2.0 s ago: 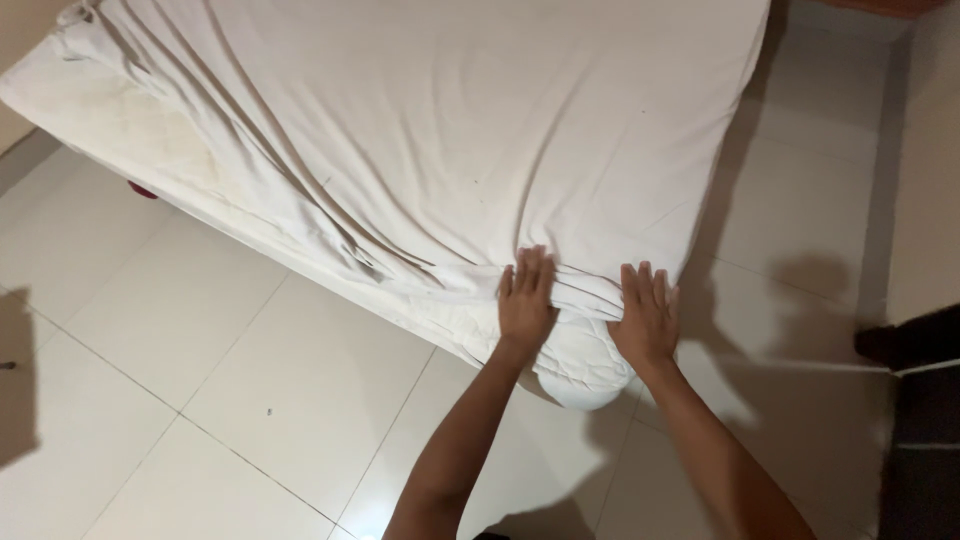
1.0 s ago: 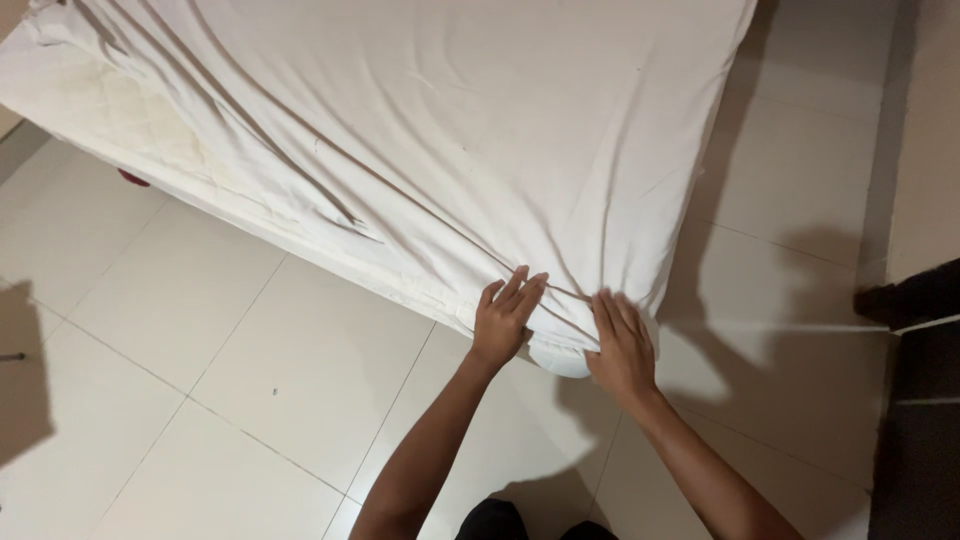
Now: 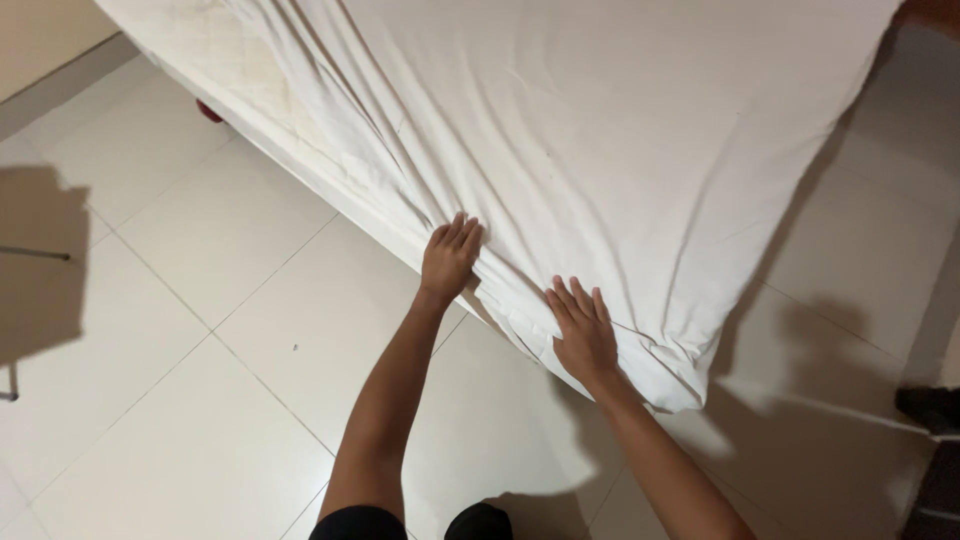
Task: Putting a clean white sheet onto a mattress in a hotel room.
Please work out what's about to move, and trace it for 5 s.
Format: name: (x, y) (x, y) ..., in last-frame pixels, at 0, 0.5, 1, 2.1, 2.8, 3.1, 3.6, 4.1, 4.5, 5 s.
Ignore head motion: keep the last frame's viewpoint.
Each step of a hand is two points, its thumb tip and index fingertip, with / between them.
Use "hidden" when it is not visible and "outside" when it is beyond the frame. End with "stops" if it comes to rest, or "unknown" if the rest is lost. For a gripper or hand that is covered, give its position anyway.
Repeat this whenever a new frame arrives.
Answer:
white bed sheet: (578, 150) (569, 162) (565, 165) (559, 172) (556, 179) (564, 181) (565, 181) (566, 179) (582, 172) (597, 156)
left hand: (474, 240)/(477, 225) (442, 263)/(450, 246) (410, 232)/(415, 218) (383, 259)/(388, 242) (437, 310)/(439, 305) (419, 322)/(425, 308) (443, 305)/(460, 280) (422, 323)/(442, 294) (522, 354)/(508, 299) (730, 380)/(729, 330)
right hand: (560, 334)/(548, 290) (524, 323)/(524, 273) (481, 303)/(479, 258) (483, 306)/(483, 262) (490, 310)/(484, 270) (494, 329)/(477, 303) (497, 328)/(473, 299) (518, 340)/(501, 297) (565, 334)/(564, 301) (708, 312)/(709, 275)

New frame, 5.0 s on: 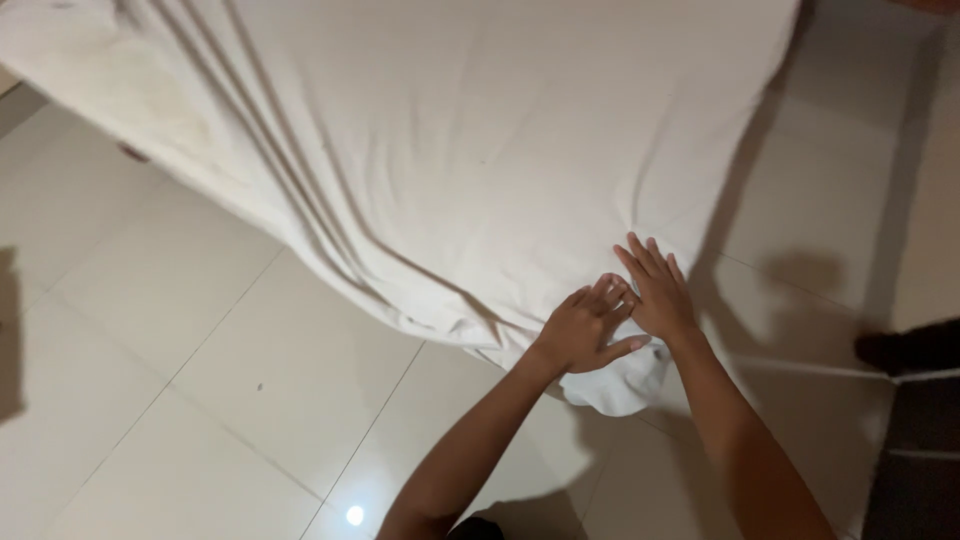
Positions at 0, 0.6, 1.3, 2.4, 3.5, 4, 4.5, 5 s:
white bed sheet: (487, 147) (515, 143) (522, 155) (556, 218) (533, 207) (529, 193) (549, 190) (542, 208)
left hand: (641, 347)/(636, 299) (685, 339)/(678, 292) (680, 326)/(679, 290) (668, 401)/(680, 371) (705, 363)/(689, 295) (673, 361)/(686, 309) (675, 354)/(692, 340) (636, 392)/(662, 376)
right hand: (620, 283)/(616, 247) (693, 364)/(704, 303) (681, 354)/(718, 305) (726, 392)/(706, 357) (709, 366)/(736, 328) (698, 358)/(707, 313) (688, 356)/(713, 297) (675, 408)/(687, 378)

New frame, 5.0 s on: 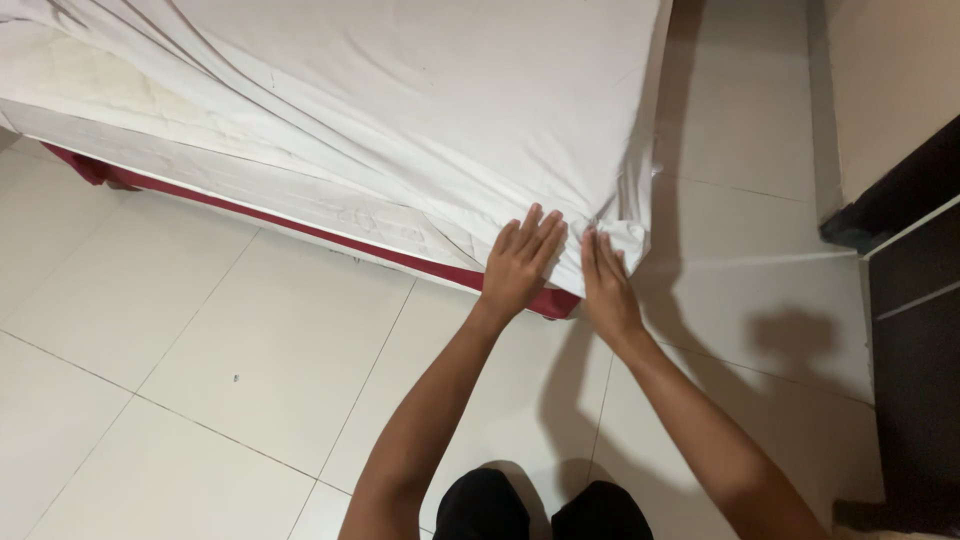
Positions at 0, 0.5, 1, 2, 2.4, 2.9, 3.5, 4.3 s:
white bed sheet: (427, 90) (430, 110) (428, 121) (426, 131) (439, 137) (439, 143) (437, 141) (428, 146)
left hand: (547, 249)/(563, 223) (508, 277)/(527, 253) (488, 286)/(505, 262) (467, 264)/(484, 247) (439, 276)/(460, 252) (428, 284)/(445, 259) (419, 296)/(431, 268) (422, 305)/(427, 285)
right hand: (593, 272)/(591, 232) (570, 303)/(552, 261) (524, 275)/(535, 246) (555, 318)/(536, 275) (551, 321)/(534, 274) (535, 328)/(532, 286) (463, 292)/(446, 246) (480, 312)/(457, 291)

